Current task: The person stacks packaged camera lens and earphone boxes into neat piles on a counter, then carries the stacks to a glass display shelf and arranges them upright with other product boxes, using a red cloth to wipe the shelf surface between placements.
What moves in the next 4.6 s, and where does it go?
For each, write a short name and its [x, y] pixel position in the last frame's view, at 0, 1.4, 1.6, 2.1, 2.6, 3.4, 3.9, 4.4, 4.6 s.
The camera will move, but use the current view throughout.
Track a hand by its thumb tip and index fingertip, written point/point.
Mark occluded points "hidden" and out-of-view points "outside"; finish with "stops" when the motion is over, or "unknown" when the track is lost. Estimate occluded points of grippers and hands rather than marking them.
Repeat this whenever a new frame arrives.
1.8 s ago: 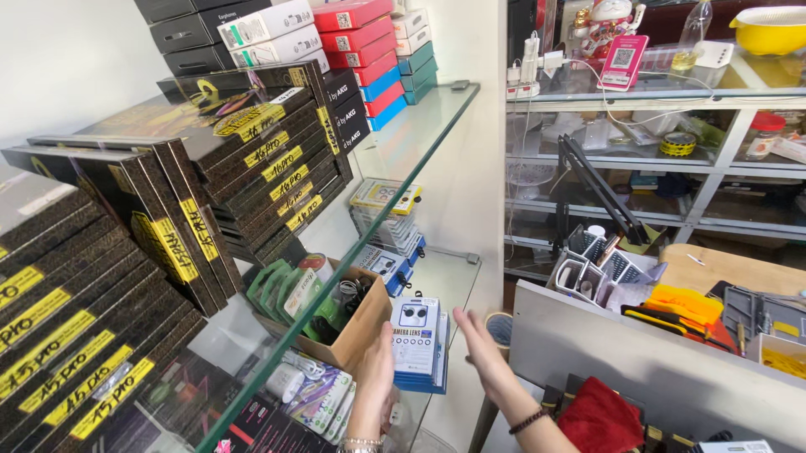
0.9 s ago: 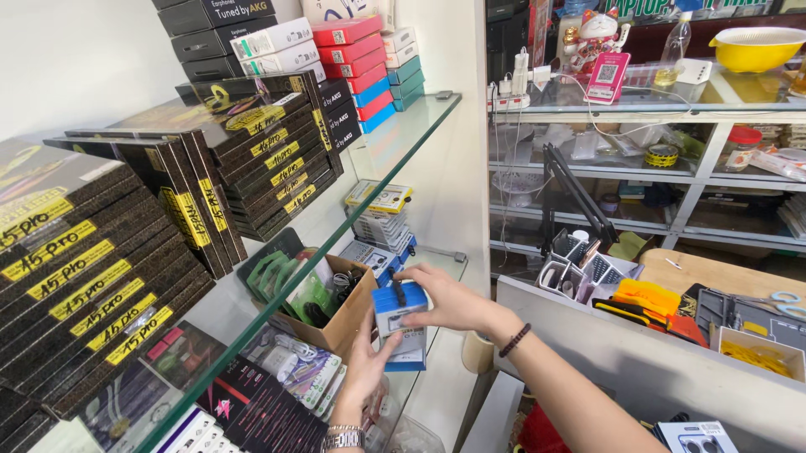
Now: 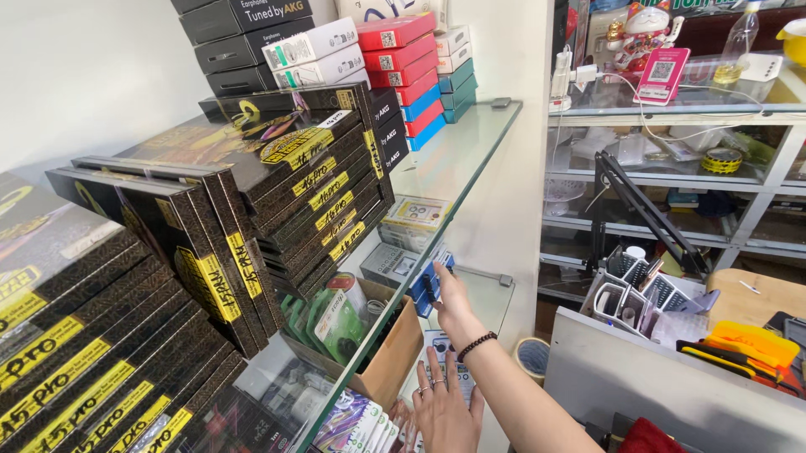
stack of blue camera lens boxes: [447, 365] [475, 377] [482, 325] [399, 259] stops
left hand: [477, 389]/[446, 350] [465, 380]/[438, 327] [449, 362]/[416, 331] [476, 410]/[452, 374] [472, 403]/[449, 365] outside outside/[682, 422] outside outside/[691, 425]
right hand: [437, 260]/[433, 266] [471, 362]/[456, 314] [491, 289]/[497, 268] [430, 243]/[430, 250] [472, 272]/[467, 281] outside outside outside outside/[761, 433]

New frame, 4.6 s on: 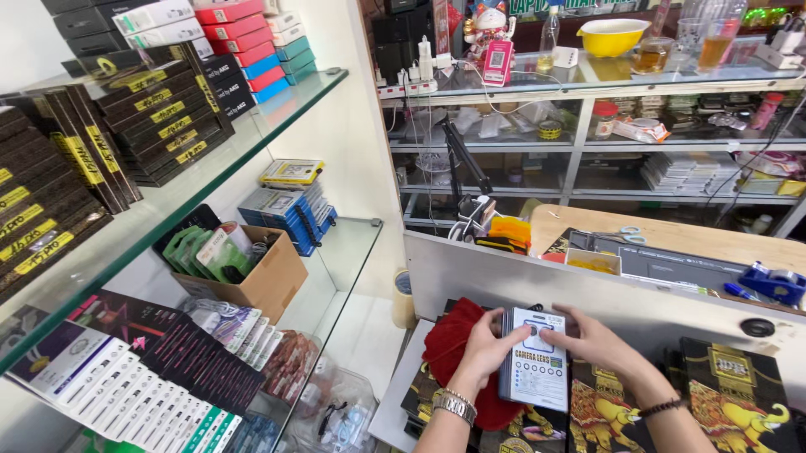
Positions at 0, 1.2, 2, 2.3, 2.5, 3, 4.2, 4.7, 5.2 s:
stack of blue camera lens boxes: [536, 359] [280, 196] [271, 191] [275, 193] [270, 191] [263, 186] stops
red cloth: [461, 359] [461, 359] [461, 359] [461, 359] [461, 359] [461, 359] [461, 359] [465, 349] [395, 403]
left hand: [527, 330]/[509, 309] [323, 307]/[321, 299] [329, 305]/[331, 297] [331, 309]/[334, 301] [333, 306]/[337, 298] [399, 277]/[405, 270] [529, 381]/[527, 363] [463, 358]/[446, 327] [348, 408]/[345, 396]
right hand: [541, 331]/[549, 306] [295, 174]/[295, 172] [281, 211]/[298, 165] [291, 209]/[291, 172] [292, 208]/[299, 169] [412, 263]/[407, 249] [553, 385]/[552, 356] [534, 375]/[520, 357] [385, 358]/[382, 344]

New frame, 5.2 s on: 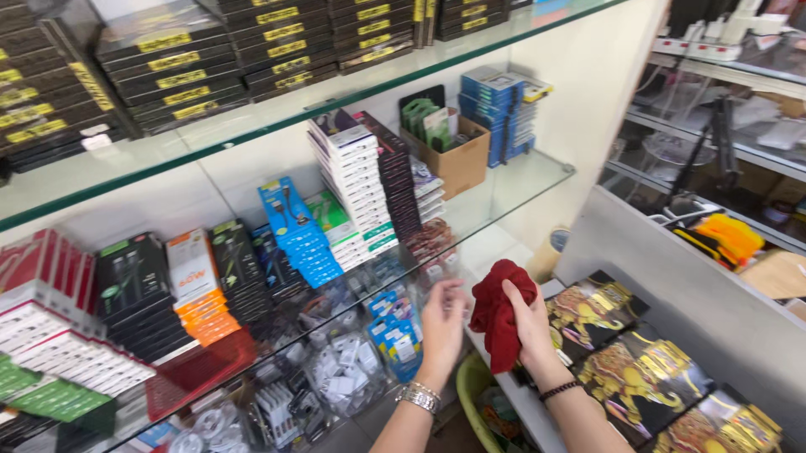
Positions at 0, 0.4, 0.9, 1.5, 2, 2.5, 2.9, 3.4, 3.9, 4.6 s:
red cloth: [501, 312] [460, 249] [469, 245] [429, 252] [384, 290] [424, 276] [436, 323] [400, 273] [406, 276] [413, 275]
left hand: [461, 296]/[462, 288] [348, 292]/[349, 292] [314, 313]/[317, 309] [264, 345]/[276, 337] [251, 333]/[264, 325] [322, 302]/[334, 298] [369, 265]/[378, 262] [434, 240]/[437, 232] [428, 277]/[428, 256] [432, 269]/[426, 252]
right hand: [509, 282]/[511, 274] [436, 249]/[449, 227] [440, 251]/[453, 229] [392, 259]/[416, 230] [379, 283]/[382, 264] [412, 270]/[421, 250] [434, 297]/[437, 278] [420, 273]/[419, 250] [443, 224]/[448, 227] [438, 216]/[436, 229]

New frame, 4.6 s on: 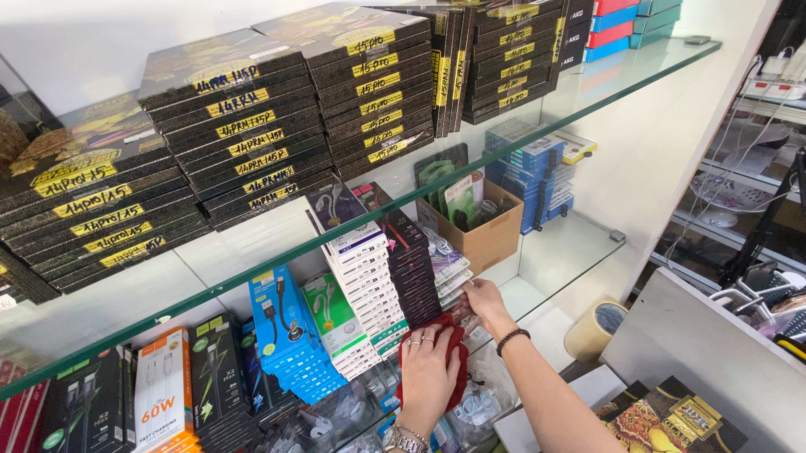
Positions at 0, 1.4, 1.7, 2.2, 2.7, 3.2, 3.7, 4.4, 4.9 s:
bunch of purple charger packs: [445, 259] [447, 264] [446, 261] [442, 260] [446, 263] [442, 254] [449, 260] [521, 311] [579, 355]
left hand: [455, 352]/[448, 329] [453, 342]/[450, 334] [451, 340]/[449, 332] [450, 341]/[448, 334] [450, 339]/[448, 334] [450, 341]/[448, 336] [452, 339]/[449, 332] [450, 296]/[456, 310] [537, 318]/[518, 298]
right hand: [461, 277]/[459, 290] [453, 273]/[454, 287] [476, 264]/[469, 264] [464, 262]/[457, 269] [472, 259]/[462, 270] [461, 249]/[451, 262] [469, 267]/[462, 274] [559, 323]/[547, 310] [589, 377]/[582, 347]

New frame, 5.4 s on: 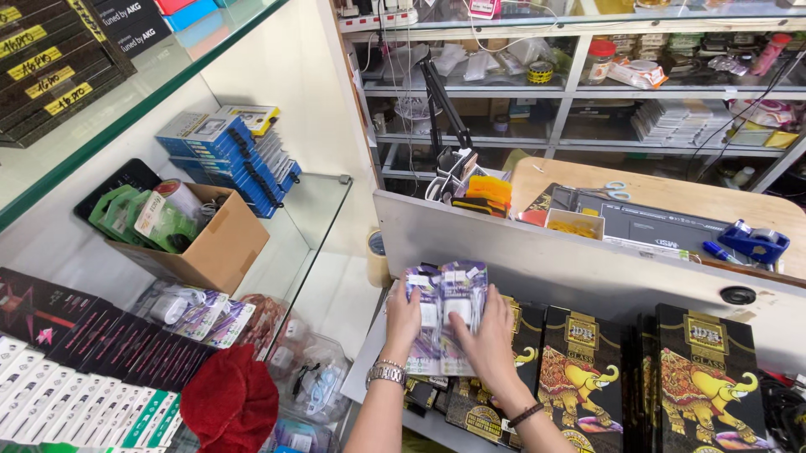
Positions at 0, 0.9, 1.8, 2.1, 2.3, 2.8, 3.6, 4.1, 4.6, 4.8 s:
red cloth: [229, 400] [229, 400] [229, 400] [229, 400] [229, 400] [229, 400] [327, 350] [290, 371] [301, 372] [307, 373]
bunch of purple charger packs: [446, 317] [446, 327] [446, 327] [446, 327] [459, 331] [428, 312] stops
bunch of purple charger packs: [195, 312] [215, 308] [330, 304] [495, 310] [517, 342] [422, 316] stops
stack of black and pink cable boxes: [94, 337] [94, 337] [94, 337] [94, 337] [94, 337] [94, 337] [145, 320] [148, 319] [154, 317] [174, 315]
left hand: [418, 287]/[405, 268] [263, 331]/[244, 318] [339, 280]/[315, 266] [427, 279]/[430, 269] [431, 285]/[432, 282] [320, 326]/[324, 319] [240, 347]/[235, 346] [245, 359]/[236, 350] [250, 365]/[234, 359] [257, 371]/[259, 361]
right hand: [449, 316]/[492, 287] [252, 288]/[266, 301] [384, 292]/[385, 265] [497, 289]/[501, 271] [506, 322]/[544, 282] [371, 312]/[372, 283] [289, 281]/[283, 264] [251, 333]/[227, 322] [255, 337]/[230, 317] [282, 330]/[254, 310]

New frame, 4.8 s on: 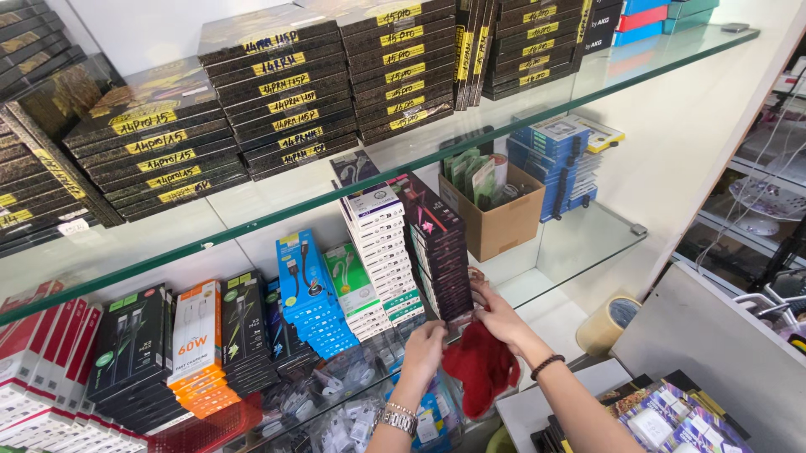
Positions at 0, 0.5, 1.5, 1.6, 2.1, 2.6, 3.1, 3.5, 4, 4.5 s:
red cloth: [480, 365] [485, 400] [531, 380] [543, 366] [554, 356] [441, 365] [452, 363] [453, 359] [459, 372] [483, 431]
stack of black and pink cable boxes: [438, 249] [451, 265] [554, 229] [565, 222] [586, 209] stops
stack of white and purple cable boxes: [380, 245] [380, 245] [380, 245] [380, 245] [380, 245] [380, 245] [382, 244] [391, 240] [405, 247] [443, 270]
left hand: [441, 329]/[443, 323] [432, 308]/[466, 298] [520, 250]/[539, 258] [531, 242]/[547, 247] [530, 271]/[520, 259] [368, 312]/[373, 300] [411, 335]/[402, 318] [416, 336]/[418, 325] [409, 311]/[423, 308] [414, 315]/[446, 325]
right hand: [477, 315]/[467, 284] [479, 348]/[476, 314] [545, 320]/[569, 289] [555, 312]/[576, 278] [581, 305]/[599, 289] [436, 286]/[423, 284] [433, 291]/[425, 286] [442, 292]/[433, 287] [456, 301]/[448, 301] [477, 346]/[473, 333]

